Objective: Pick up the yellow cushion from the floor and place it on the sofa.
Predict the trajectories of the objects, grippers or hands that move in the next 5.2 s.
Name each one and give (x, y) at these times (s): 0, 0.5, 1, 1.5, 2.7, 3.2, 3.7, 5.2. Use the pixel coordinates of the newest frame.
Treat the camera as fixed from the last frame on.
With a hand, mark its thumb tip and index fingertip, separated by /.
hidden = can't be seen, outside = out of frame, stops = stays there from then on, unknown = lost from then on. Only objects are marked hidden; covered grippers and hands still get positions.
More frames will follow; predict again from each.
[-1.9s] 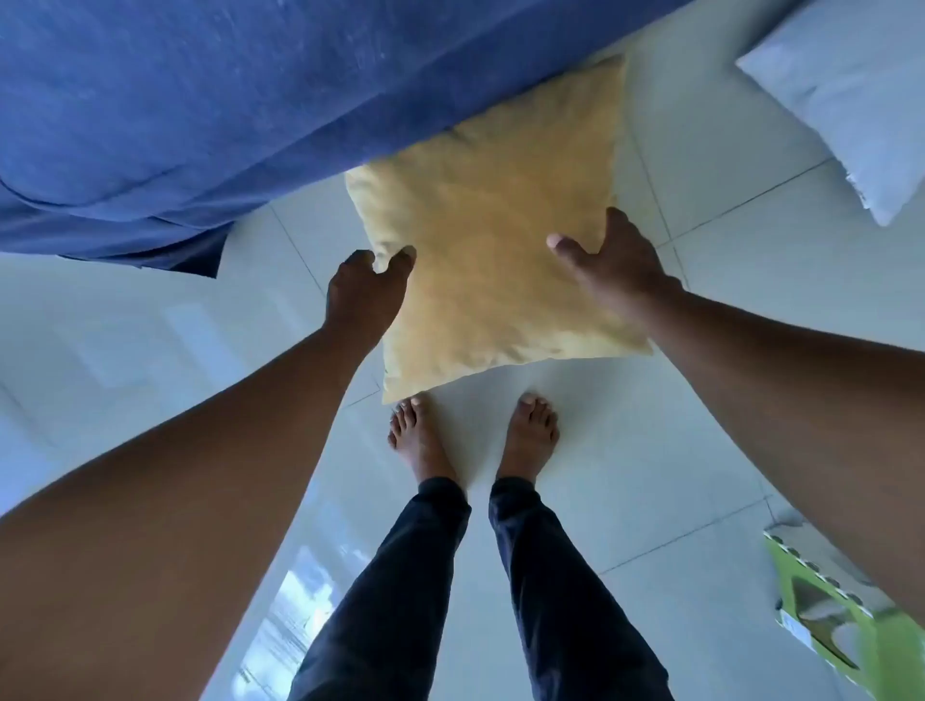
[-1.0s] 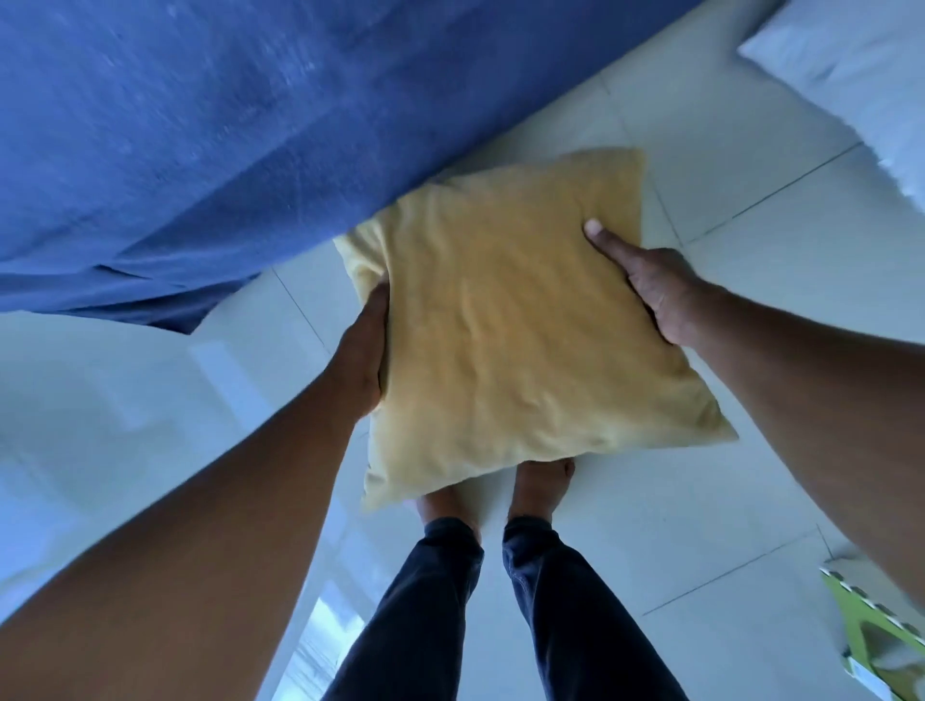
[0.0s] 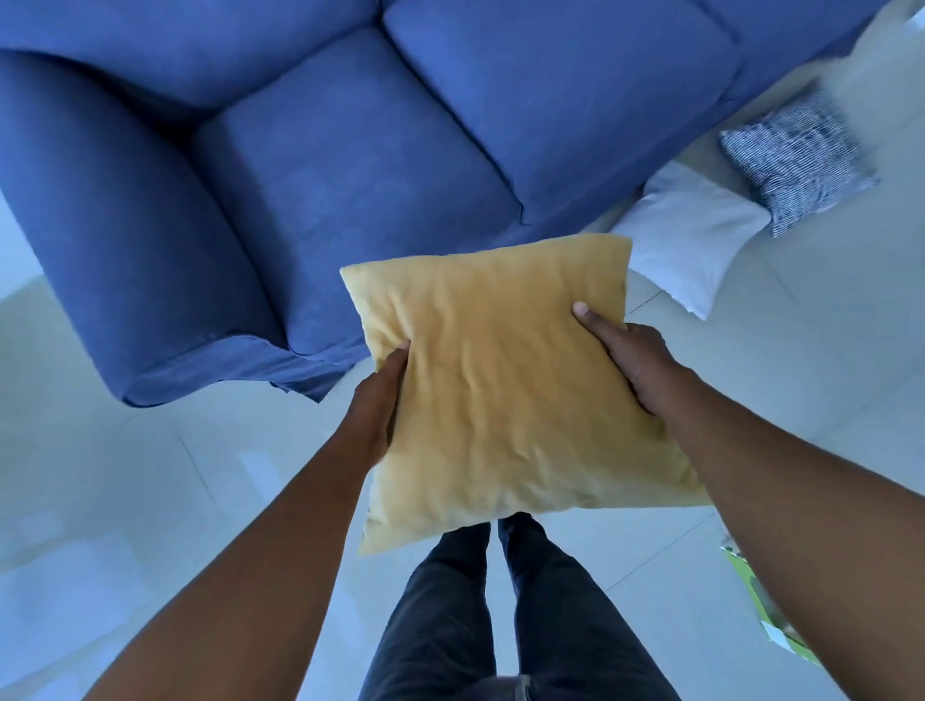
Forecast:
yellow cushion: (509, 383) (487, 333) (412, 219) (244, 5) outside outside outside outside
left hand: (411, 338)/(423, 357) (341, 283)/(366, 316) (192, 169)/(244, 207) outside/(104, 41) outside outside outside outside
right hand: (574, 301)/(581, 337) (599, 201)/(594, 247) (522, 30)/(531, 94) outside outside outside outside outside

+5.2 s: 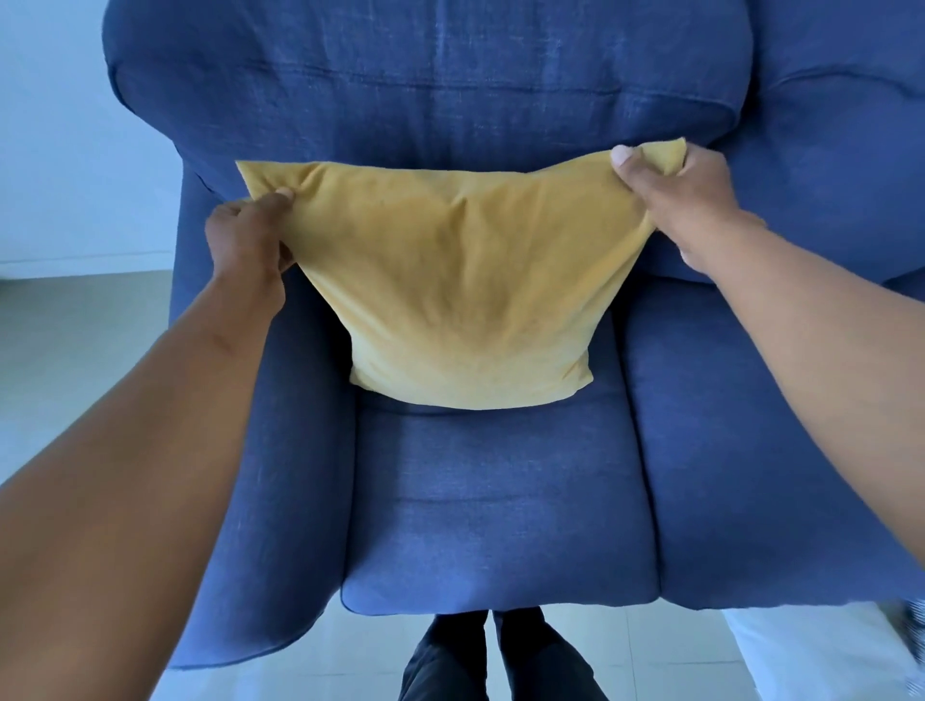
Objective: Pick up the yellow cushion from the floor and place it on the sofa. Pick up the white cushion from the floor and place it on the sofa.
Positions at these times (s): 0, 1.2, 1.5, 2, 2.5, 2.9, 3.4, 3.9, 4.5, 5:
white cushion: (817, 658) (817, 658) (817, 658) (817, 658) (817, 658) (817, 658) (817, 658) (817, 658) (834, 635) outside
left hand: (289, 188)/(280, 201) (424, 348)/(423, 373) (637, 424)/(617, 383) outside outside outside outside (920, 661)/(886, 614) (857, 632)/(796, 593) outside/(904, 663)
right hand: (618, 149)/(633, 173) (751, 306)/(731, 328) (864, 463)/(889, 449) outside outside outside outside outside (884, 666)/(840, 668) outside

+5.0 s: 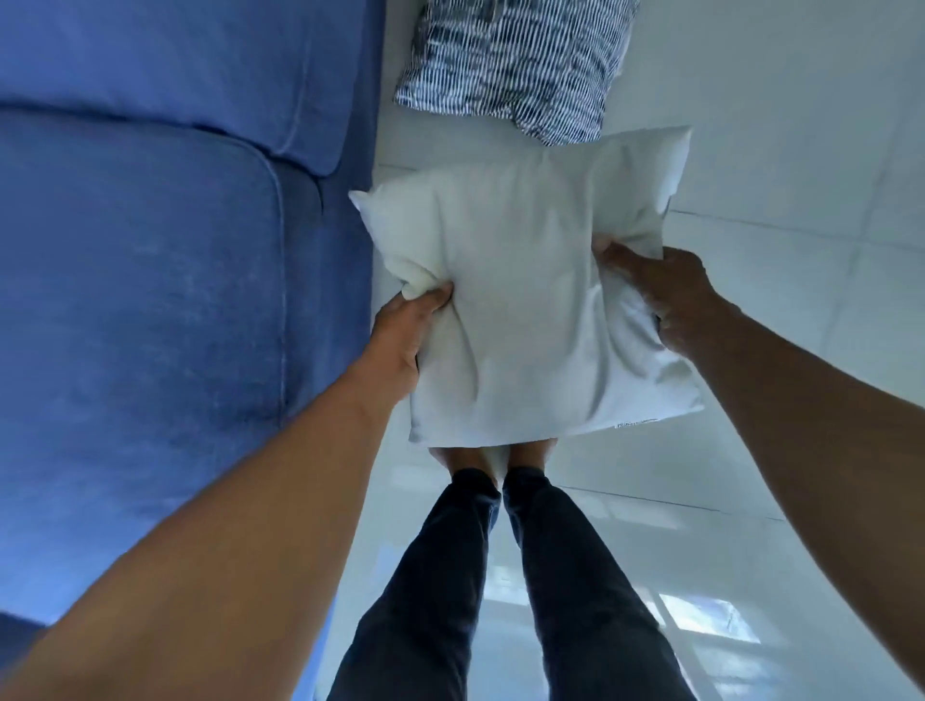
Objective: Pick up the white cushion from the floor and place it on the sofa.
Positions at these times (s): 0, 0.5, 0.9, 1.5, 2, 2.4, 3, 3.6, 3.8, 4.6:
white cushion: (528, 296) (540, 282) (182, 146) outside outside outside outside outside outside outside
left hand: (455, 288)/(447, 285) (261, 276)/(293, 257) unknown
right hand: (593, 243)/(605, 262) outside/(866, 153) unknown

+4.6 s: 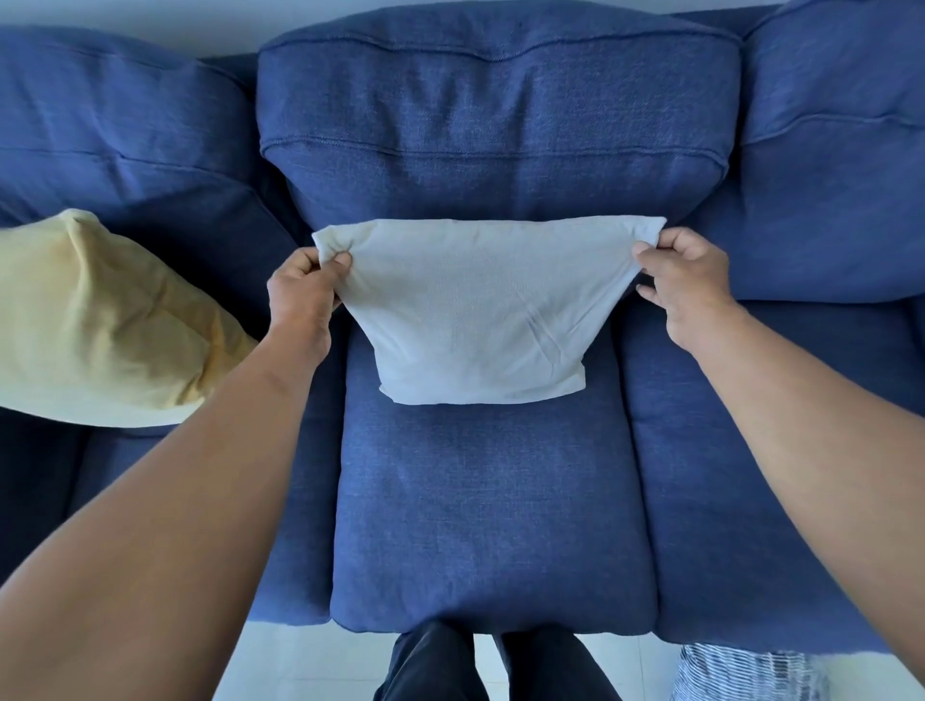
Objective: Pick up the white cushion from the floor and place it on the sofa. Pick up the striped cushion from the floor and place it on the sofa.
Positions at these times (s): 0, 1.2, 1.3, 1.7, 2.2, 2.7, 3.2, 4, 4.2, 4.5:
black-and-white striped cushion: (752, 675) (752, 675) (752, 675) (752, 675) (752, 675) (752, 675) (752, 675) (752, 675) (799, 686) outside
left hand: (345, 259)/(342, 258) (435, 367)/(444, 379) (477, 381)/(489, 383) (650, 516)/(635, 441) outside outside outside (818, 626)/(791, 594) (813, 613)/(772, 588) (806, 628)/(797, 630)
right hand: (633, 242)/(640, 244) (656, 355)/(668, 354) (667, 388)/(684, 378) (764, 579)/(834, 564) outside outside outside outside outside outside

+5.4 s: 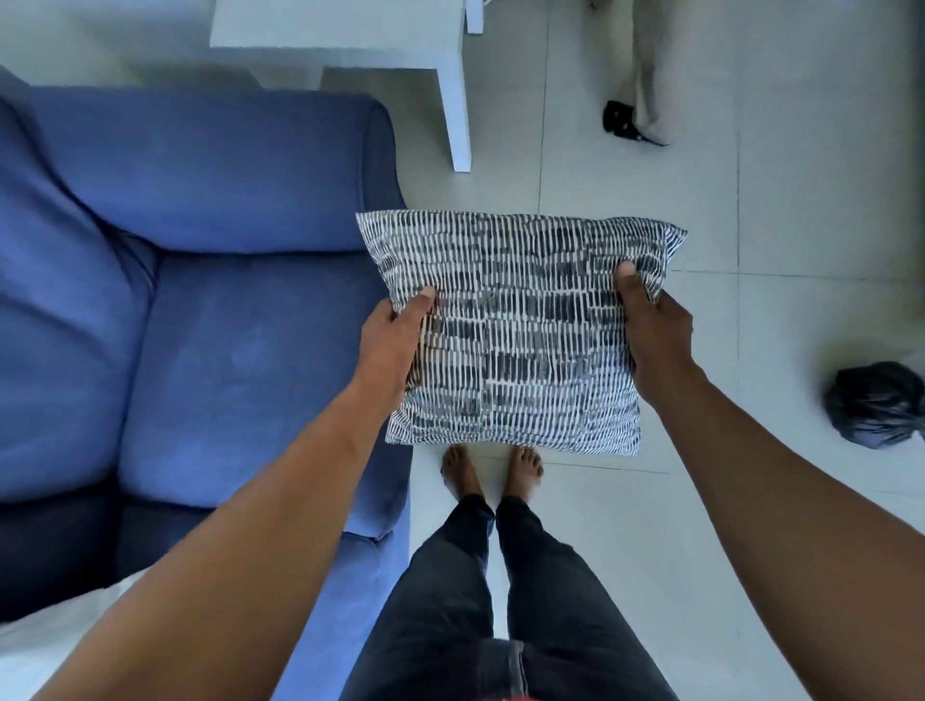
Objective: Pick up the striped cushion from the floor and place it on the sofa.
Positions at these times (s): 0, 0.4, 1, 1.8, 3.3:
black-and-white striped cushion: (517, 330) (456, 318) (182, 307) outside outside
left hand: (430, 275)/(407, 293) (322, 293)/(330, 298) (92, 352)/(105, 348) outside outside
right hand: (620, 258)/(608, 297) (569, 205)/(561, 237) (247, 152)/(275, 180) outside outside

